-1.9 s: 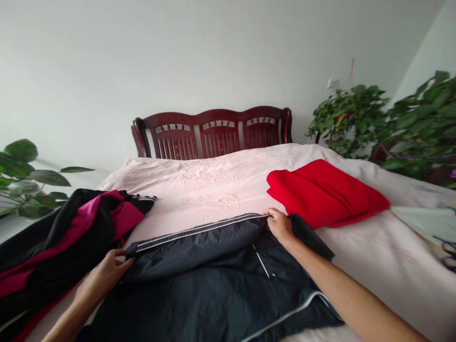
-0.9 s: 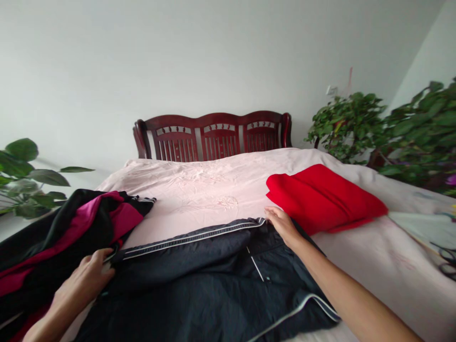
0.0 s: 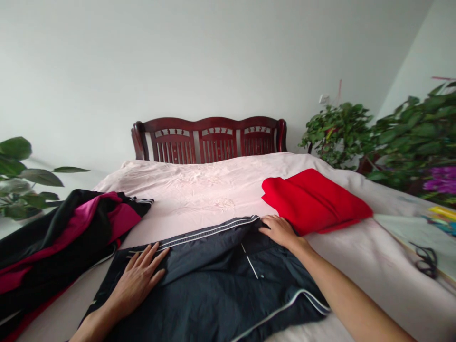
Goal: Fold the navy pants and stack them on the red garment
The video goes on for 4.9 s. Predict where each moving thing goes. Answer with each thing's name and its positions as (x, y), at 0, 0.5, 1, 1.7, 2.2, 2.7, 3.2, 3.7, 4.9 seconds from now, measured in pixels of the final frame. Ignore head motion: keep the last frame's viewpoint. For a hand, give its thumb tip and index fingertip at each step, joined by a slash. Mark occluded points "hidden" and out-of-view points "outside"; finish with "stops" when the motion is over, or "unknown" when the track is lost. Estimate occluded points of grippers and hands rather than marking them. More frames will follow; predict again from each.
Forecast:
navy pants with white stripes: (202, 281) (202, 280) (201, 289) (207, 287) (200, 294) stops
left hand: (162, 268)/(168, 248) (163, 268)/(168, 248) (164, 268)/(170, 249) (130, 287)/(139, 265) (103, 302)/(115, 276) (102, 307)/(113, 280) stops
right hand: (263, 228)/(258, 222) (259, 221)/(251, 215) (251, 217)/(244, 210) (252, 233)/(252, 220) (238, 284)/(233, 261) (264, 270)/(260, 255) stops

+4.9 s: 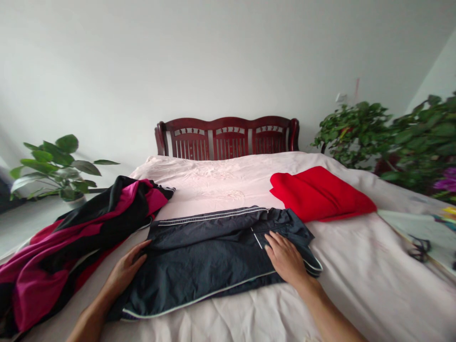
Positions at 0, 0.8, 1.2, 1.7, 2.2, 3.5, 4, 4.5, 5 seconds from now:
right hand: (268, 246)/(265, 235) (269, 245)/(265, 235) (269, 245)/(265, 235) (269, 245)/(265, 235) (269, 245)/(265, 235) (269, 246)/(266, 235) (268, 246)/(266, 235) (282, 221)/(275, 215) (265, 216)/(259, 210)

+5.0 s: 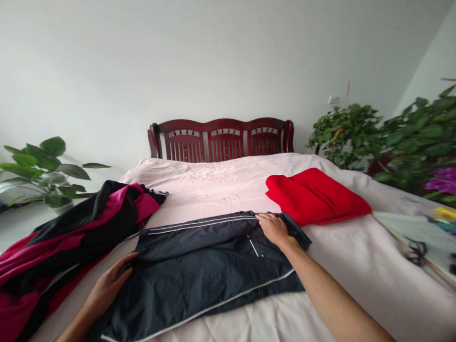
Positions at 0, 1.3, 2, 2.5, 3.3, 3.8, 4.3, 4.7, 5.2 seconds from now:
left hand: (135, 267)/(138, 254) (145, 257)/(149, 244) (170, 247)/(168, 236) (164, 248)/(170, 239) (156, 242)/(160, 242) (150, 254)/(161, 240) (167, 250)/(173, 245) (170, 260)/(179, 251) (203, 271)/(212, 257)
right hand: (260, 220)/(254, 215) (261, 224)/(257, 214) (255, 223)/(247, 210) (226, 229)/(225, 235) (224, 246)/(220, 246) (232, 246)/(226, 248) (223, 243)/(221, 248) (225, 232)/(220, 234) (215, 230)/(213, 229)

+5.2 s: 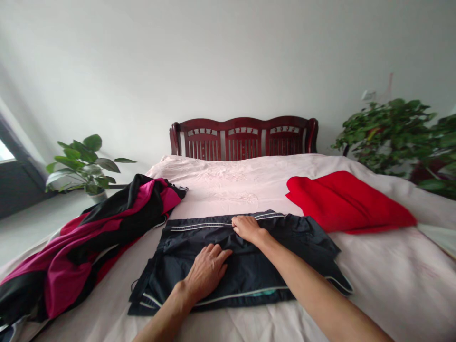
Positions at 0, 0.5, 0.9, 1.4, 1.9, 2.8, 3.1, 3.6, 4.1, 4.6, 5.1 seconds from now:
navy pants with white stripes: (234, 260) (234, 261) (234, 262) (232, 263) (231, 261) (226, 260) (225, 260) (224, 261) (234, 262) stops
left hand: (225, 265)/(233, 253) (223, 266)/(232, 259) (214, 252)/(217, 250) (177, 227)/(179, 226) (216, 241)/(220, 237) (255, 251)/(260, 249) (258, 252)/(262, 247) (254, 255)/(263, 247) (247, 239)/(254, 237) (189, 234)/(189, 222) (159, 235)/(161, 232)
right hand: (235, 228)/(233, 226) (227, 229)/(225, 222) (221, 242)/(218, 227) (220, 254)/(214, 254) (233, 229)/(228, 229) (253, 209)/(254, 208) (273, 204)/(272, 204) (266, 209)/(271, 214) (265, 204)/(264, 201) (262, 222)/(264, 213) (251, 225)/(254, 212)

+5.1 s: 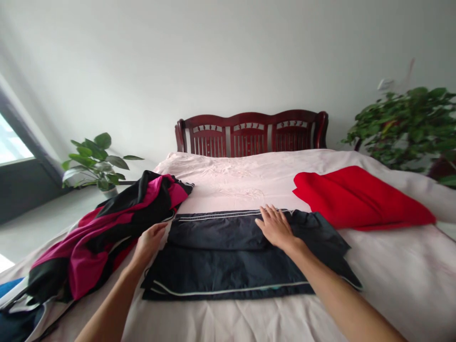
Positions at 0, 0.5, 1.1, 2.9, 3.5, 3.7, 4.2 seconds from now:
navy pants with white stripes: (241, 254) (239, 253) (237, 252) (270, 254) (206, 251) (206, 250) (211, 251)
left hand: (168, 229)/(169, 225) (179, 230)/(177, 239) (186, 216)/(186, 209) (235, 227)/(231, 229) (177, 227)/(172, 220) (197, 233)/(193, 220) (219, 226)/(217, 211)
right hand: (257, 220)/(260, 208) (237, 244)/(237, 230) (239, 249)/(224, 236) unknown

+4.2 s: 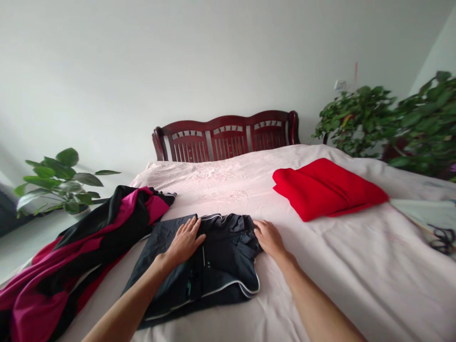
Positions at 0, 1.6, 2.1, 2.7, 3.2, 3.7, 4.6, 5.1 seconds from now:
navy pants with white stripes: (197, 263) (189, 259) (232, 245) (239, 247) (240, 252) (241, 257) (221, 205) (234, 248)
left hand: (203, 234)/(200, 219) (151, 245)/(155, 231) (245, 242)/(246, 226) (251, 271)/(251, 249) (261, 310)/(261, 268) (220, 296)/(218, 267) (181, 237)/(197, 223) (207, 265)/(214, 255)
right hand: (257, 228)/(252, 221) (181, 234)/(190, 227) unknown

